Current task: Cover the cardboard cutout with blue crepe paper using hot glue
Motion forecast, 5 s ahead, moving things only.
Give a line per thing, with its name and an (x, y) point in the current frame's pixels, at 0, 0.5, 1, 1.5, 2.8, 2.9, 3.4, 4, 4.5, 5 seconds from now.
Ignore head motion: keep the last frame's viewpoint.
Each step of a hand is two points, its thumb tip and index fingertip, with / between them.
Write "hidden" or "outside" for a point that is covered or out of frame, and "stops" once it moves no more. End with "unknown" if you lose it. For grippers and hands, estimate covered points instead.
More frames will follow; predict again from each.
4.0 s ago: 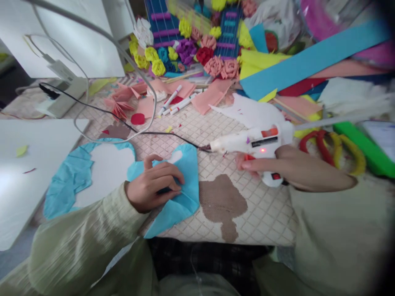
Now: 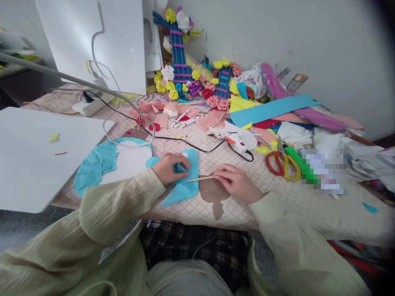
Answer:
thin wooden stick: (206, 178) (206, 180) (209, 182) (209, 184) (260, 180) stops
guitar-shaped cutout with blue crepe paper: (143, 164) (143, 164) (143, 164) (143, 164) (141, 162) (141, 161) (143, 173) (143, 171) stops
left hand: (189, 174)/(190, 171) (189, 173)/(191, 168) (189, 174)/(190, 169) (189, 174)/(190, 169) (187, 165)/(187, 160) (184, 161)/(185, 156) (171, 205)/(171, 185) (183, 182)/(190, 175) (184, 189)/(186, 175) (180, 182)/(187, 173)
right hand: (217, 177)/(212, 179) (217, 179)/(212, 180) (222, 184)/(217, 185) (221, 186)/(217, 189) (188, 175)/(191, 170) (187, 175)/(191, 170) (191, 169)/(192, 169) (190, 185)/(190, 182) (193, 183)/(195, 185) (194, 178)/(195, 181)

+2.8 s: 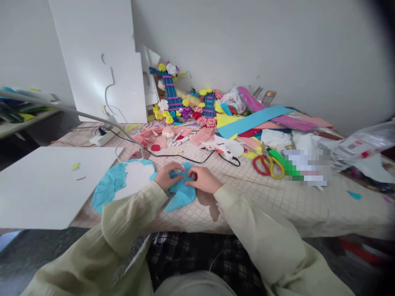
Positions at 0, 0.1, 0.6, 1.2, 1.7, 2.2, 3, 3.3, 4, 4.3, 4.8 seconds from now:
guitar-shaped cutout with blue crepe paper: (146, 177) (146, 176) (148, 185) (148, 183) (148, 183) (148, 182) (148, 178) (148, 177) (148, 174) (148, 173) (149, 171)
left hand: (184, 176)/(184, 171) (181, 172)/(182, 168) (173, 210)/(172, 193) (181, 189)/(186, 182) (183, 195)/(183, 184) (179, 190)/(184, 181) (189, 183)/(187, 185) (189, 183)/(188, 185) (189, 182)/(187, 184) stops
right hand: (186, 184)/(188, 179) (185, 184)/(188, 180) (188, 178)/(188, 178) (187, 191)/(188, 189) (190, 190)/(192, 191) (191, 185)/(192, 188) (194, 186)/(192, 186) (194, 185)/(192, 186) (192, 188)/(190, 186) (192, 187)/(192, 188) (195, 184)/(195, 185)

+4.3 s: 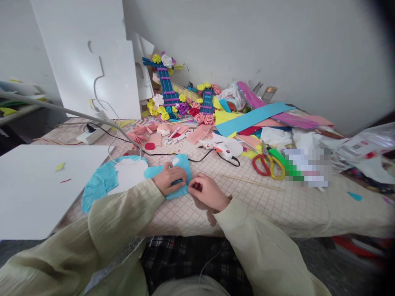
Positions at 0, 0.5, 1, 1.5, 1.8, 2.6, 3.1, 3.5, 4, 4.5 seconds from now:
left hand: (185, 183)/(184, 185) (187, 182)/(184, 183) (187, 181)/(186, 164) (181, 175)/(178, 155) (177, 199)/(177, 176) (184, 179)/(190, 170) (177, 184)/(176, 177) (181, 185)/(180, 184) (174, 183)/(174, 183) (181, 186)/(177, 188)
right hand: (189, 190)/(188, 191) (192, 187)/(192, 187) (187, 187)/(191, 178) (184, 185)/(191, 179) (184, 184)/(191, 179) (186, 181)/(191, 179) (185, 185)/(191, 178) stops

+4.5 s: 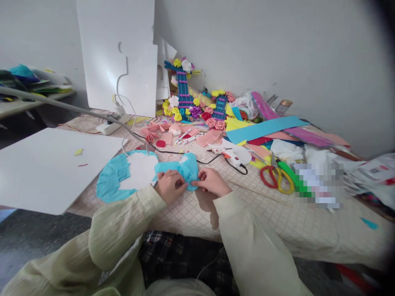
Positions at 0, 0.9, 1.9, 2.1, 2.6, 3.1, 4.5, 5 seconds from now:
guitar-shaped cutout with blue crepe paper: (150, 173) (150, 173) (148, 168) (148, 165) (200, 211) (193, 211) (195, 201) (195, 202)
left hand: (187, 185)/(183, 186) (187, 182)/(184, 181) (185, 175)/(177, 154) (182, 173)/(176, 152) (186, 212)/(186, 210) (197, 163)/(192, 157) (189, 163)/(189, 165) (191, 164)/(190, 165)
right hand: (191, 185)/(198, 180) (190, 182)/(199, 180) (185, 180)/(193, 170) (191, 176)/(199, 164) (205, 160)/(204, 152) (192, 167)/(190, 161) (191, 166)/(189, 170) (190, 167)/(189, 170)

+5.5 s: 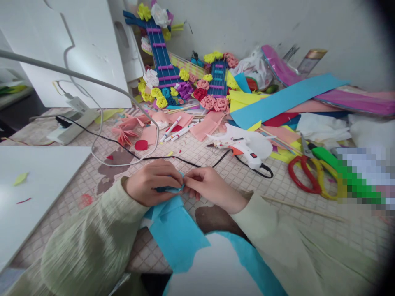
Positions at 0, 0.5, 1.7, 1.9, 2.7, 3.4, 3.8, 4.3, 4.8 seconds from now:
guitar-shaped cutout with blue crepe paper: (194, 257) (193, 256) (194, 257) (195, 259) (196, 264) (196, 262) (198, 261) (201, 266) (203, 273)
left hand: (180, 191)/(183, 193) (177, 186)/(183, 179) (181, 172)/(177, 176) (181, 172)/(178, 177) (181, 186)/(178, 178) (187, 185)/(176, 183) (185, 184)/(180, 188) (178, 186)/(179, 187) (179, 187)/(183, 194)
right hand: (183, 182)/(182, 188) (179, 177)/(182, 187) (181, 186)/(186, 197) (184, 172)/(185, 182) (181, 180)/(180, 182) (183, 180)/(182, 181) (182, 178)/(182, 181) (180, 178)/(181, 181) (177, 179)/(178, 184)

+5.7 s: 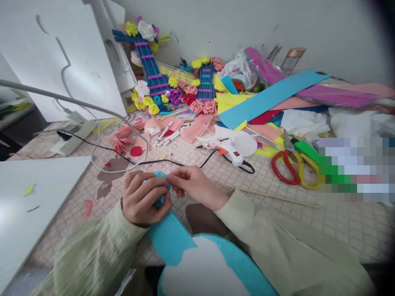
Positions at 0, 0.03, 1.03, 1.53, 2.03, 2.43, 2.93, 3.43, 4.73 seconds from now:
left hand: (168, 191)/(168, 196) (168, 191)/(168, 196) (167, 198)/(171, 200) (165, 201)/(167, 187) (152, 208)/(163, 197) (174, 197)/(173, 193) (173, 202)/(175, 202) (172, 209)/(167, 200) (168, 210)/(162, 211)
right hand: (165, 177)/(169, 184) (165, 176)/(169, 184) (168, 179)/(171, 185) (169, 179)/(173, 185) (169, 180)/(173, 186) (169, 180)/(174, 186) (172, 181)/(174, 188) (167, 193)/(171, 188) (165, 198)/(167, 187)

